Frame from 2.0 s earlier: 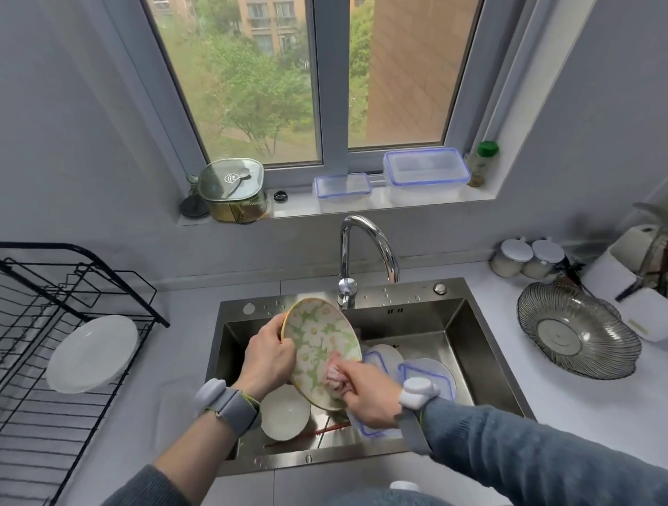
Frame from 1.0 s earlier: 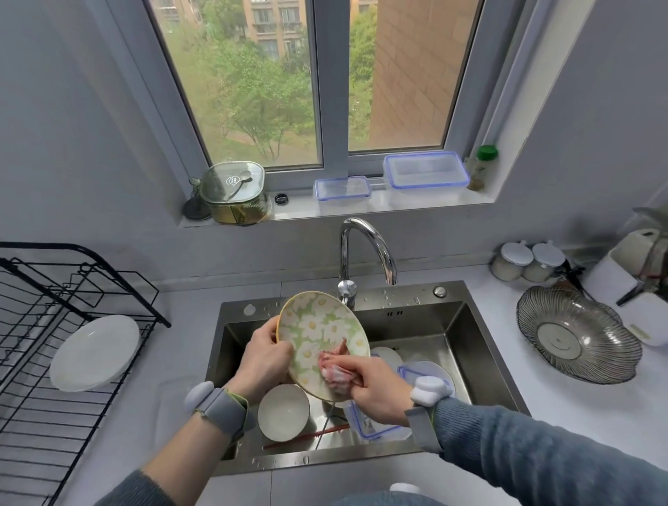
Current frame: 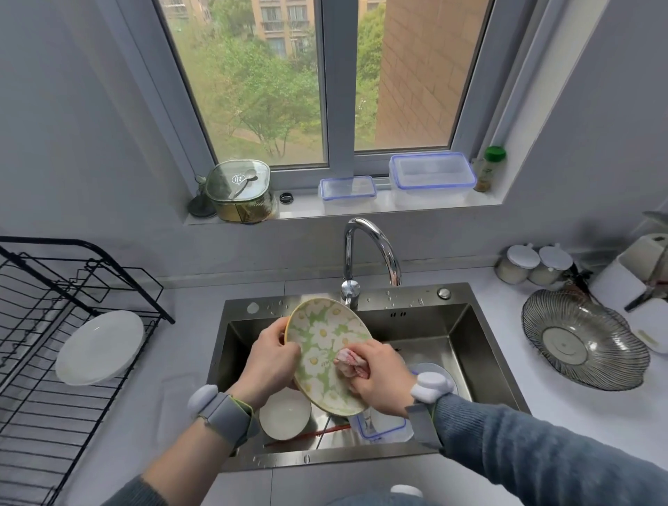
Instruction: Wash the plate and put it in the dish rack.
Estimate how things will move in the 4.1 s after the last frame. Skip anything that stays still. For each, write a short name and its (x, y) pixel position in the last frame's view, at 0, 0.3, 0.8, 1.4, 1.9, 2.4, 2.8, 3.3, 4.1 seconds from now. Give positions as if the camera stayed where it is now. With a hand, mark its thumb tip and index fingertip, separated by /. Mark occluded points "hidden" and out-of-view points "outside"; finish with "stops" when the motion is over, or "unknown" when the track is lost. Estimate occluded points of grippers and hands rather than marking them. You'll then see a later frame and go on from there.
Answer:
green daisy-patterned plate: (330, 356) (334, 353) (328, 358) (340, 373) (317, 348) (345, 358) (331, 348) (313, 343) (335, 348)
pink and white dishcloth: (351, 363) (324, 359) (352, 337) (330, 322) (372, 349) (327, 318) (351, 370) (391, 350) (374, 357)
left hand: (292, 349)/(307, 324) (294, 359)/(314, 331) (289, 355)/(304, 326) (304, 363)/(323, 327) (281, 347)/(291, 317) (306, 350)/(325, 320) (292, 347)/(306, 319) (268, 338)/(277, 333) (336, 374)/(336, 369)
right hand: (344, 373)/(340, 359) (319, 365)/(319, 361) (355, 349)/(348, 338) (337, 332)/(330, 322) (373, 349)/(367, 348) (327, 333)/(321, 326) (361, 375)/(351, 370) (394, 344)/(389, 342) (362, 323)/(362, 333)

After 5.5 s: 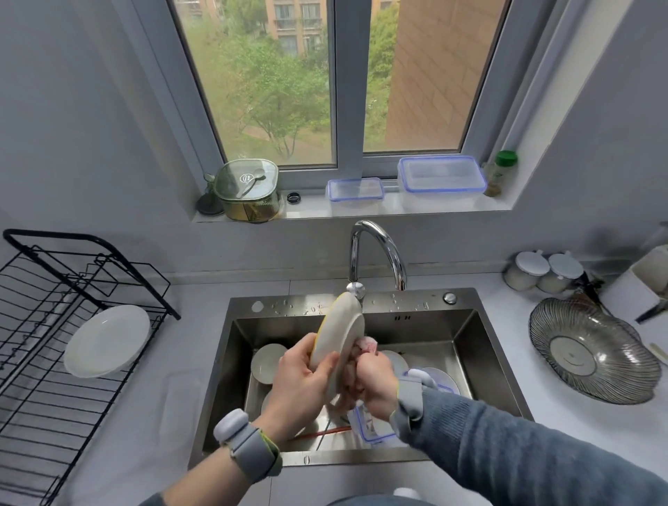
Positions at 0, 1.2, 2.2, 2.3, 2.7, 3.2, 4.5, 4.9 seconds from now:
green daisy-patterned plate: (337, 344) (332, 357) (347, 400) (348, 407) (330, 400) (303, 367) (124, 346) (99, 346)
pink and white dishcloth: (361, 357) (380, 334) (338, 330) (322, 341) (333, 329) (370, 375) (279, 340) (281, 344)
left hand: (337, 353)/(333, 354) (317, 396)/(336, 382) (314, 355)/(315, 360) (315, 358)/(321, 358) (302, 341)/(304, 349) (260, 331)/(267, 338) (113, 382)/(109, 381) (95, 372)/(99, 364)
right hand: (358, 354)/(355, 359) (377, 339)/(374, 335) (337, 347)/(322, 322) (325, 351)/(307, 327) (332, 339)/(324, 330) (357, 363)/(350, 359) (274, 333)/(268, 330) (279, 339)/(273, 335)

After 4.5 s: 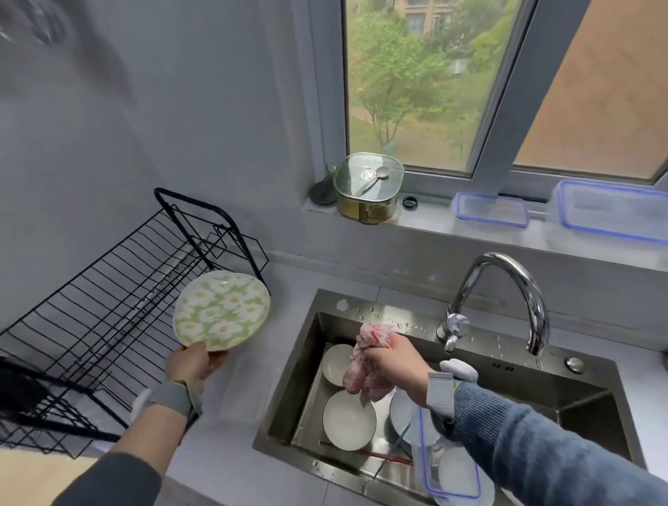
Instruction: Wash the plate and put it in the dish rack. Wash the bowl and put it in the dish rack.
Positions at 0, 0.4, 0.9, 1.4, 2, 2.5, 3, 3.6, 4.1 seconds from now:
green daisy-patterned plate: (221, 310) (202, 301) stops
pink and white dishcloth: (368, 361) (369, 365) (392, 377) (420, 403) outside outside (466, 459) (458, 443) (465, 450)
small white bowl with red rim: (338, 364) (338, 364) (338, 364) (338, 364) (338, 364) (338, 364) (338, 364) (344, 363) (372, 362)
left hand: (210, 346)/(206, 342) (197, 329)/(200, 321) (198, 329)/(199, 328) (266, 334)/(254, 331) (429, 472)/(423, 472) (404, 447)/(391, 443) (339, 399)/(319, 396) (335, 378)/(325, 379) (358, 372)/(357, 375)
right hand: (365, 352)/(359, 346) (367, 359)/(362, 352) (390, 372)/(385, 365) (420, 402)/(416, 396) outside outside/(505, 505) (469, 479)/(464, 454) (452, 456)/(456, 442) (458, 463)/(462, 448)

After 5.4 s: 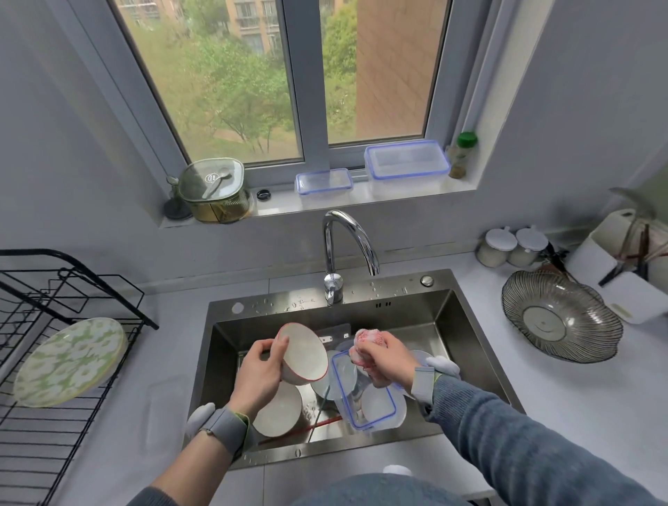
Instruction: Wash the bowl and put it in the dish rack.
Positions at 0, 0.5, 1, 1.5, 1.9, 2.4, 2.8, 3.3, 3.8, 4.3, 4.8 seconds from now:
pink and white dishcloth: (366, 346) (369, 342) (385, 341) (357, 344) (331, 346) (320, 355) (325, 333) (329, 345) (356, 335) (375, 317) (335, 338)
small white bowl with red rim: (301, 354) (321, 348) (338, 336) (333, 343) (333, 352) (326, 333) (326, 339) (322, 333) (315, 325) (335, 332) (329, 357)
left hand: (285, 332)/(282, 340) (327, 333)/(312, 319) (348, 342)/(334, 314) (348, 336)/(329, 326) (319, 326)/(335, 336) (311, 312)/(319, 313) (303, 311)/(320, 313) (300, 305)/(310, 307) (283, 308)/(298, 319) (347, 358)/(341, 344) (333, 357)/(337, 359)
right hand: (358, 344)/(367, 350) (365, 337)/(370, 341) (388, 351)/(384, 343) (346, 348)/(348, 338) (322, 354)/(316, 342) (324, 352)/(323, 358) (323, 325)/(314, 321) (332, 345)/(331, 354) (345, 308)/(340, 320) (350, 316)/(357, 320) (330, 337)/(324, 324)

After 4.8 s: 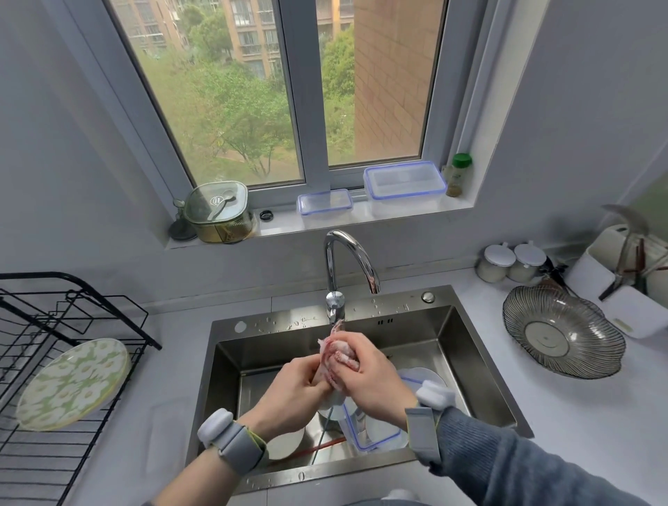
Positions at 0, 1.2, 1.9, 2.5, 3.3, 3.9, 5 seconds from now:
pink and white dishcloth: (337, 357) (366, 338) (339, 334) (354, 155) outside outside outside
small white bowl with red rim: (332, 376) (337, 348) (330, 360) (326, 192) outside outside (364, 9)
left hand: (336, 376)/(340, 378) (342, 347)/(344, 342) (341, 354)/(341, 360) (322, 207)/(331, 188) outside outside (365, 54)/(343, 62)
right hand: (333, 355)/(326, 343) (360, 333)/(352, 331) (333, 337)/(322, 319) (342, 129)/(324, 137) outside outside outside

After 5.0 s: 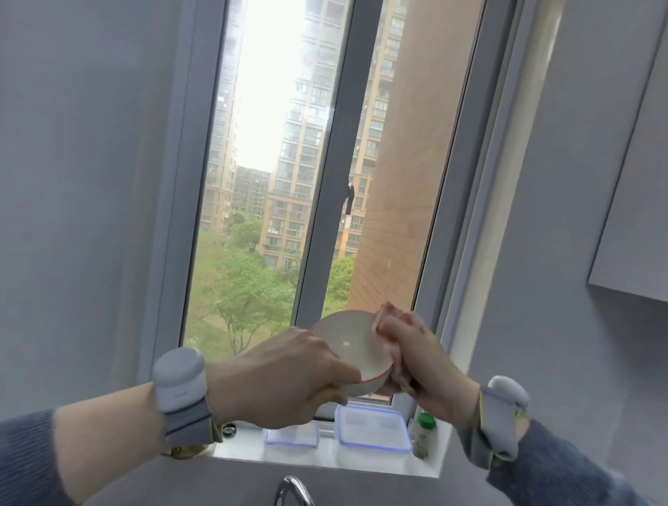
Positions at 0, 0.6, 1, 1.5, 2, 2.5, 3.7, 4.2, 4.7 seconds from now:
pink and white dishcloth: (390, 336) (366, 425) (320, 451) (349, 459) (363, 483) (312, 493) (345, 487) (325, 477) outside
small white bowl with red rim: (352, 352) (321, 423) outside (298, 470) (316, 482) outside outside outside (306, 477)
left hand: (347, 384)/(332, 386) (299, 458)/(309, 424) (283, 486)/(299, 468) (260, 464)/(280, 441) outside/(300, 444) outside outside outside (304, 499)/outside
right hand: (376, 333)/(380, 330) (355, 435)/(350, 415) (299, 464)/(308, 434) (335, 476)/(342, 473) (343, 477)/(353, 488) (289, 495)/(301, 457) (327, 481)/(317, 495) (313, 477)/(303, 490) (321, 489)/(290, 491)

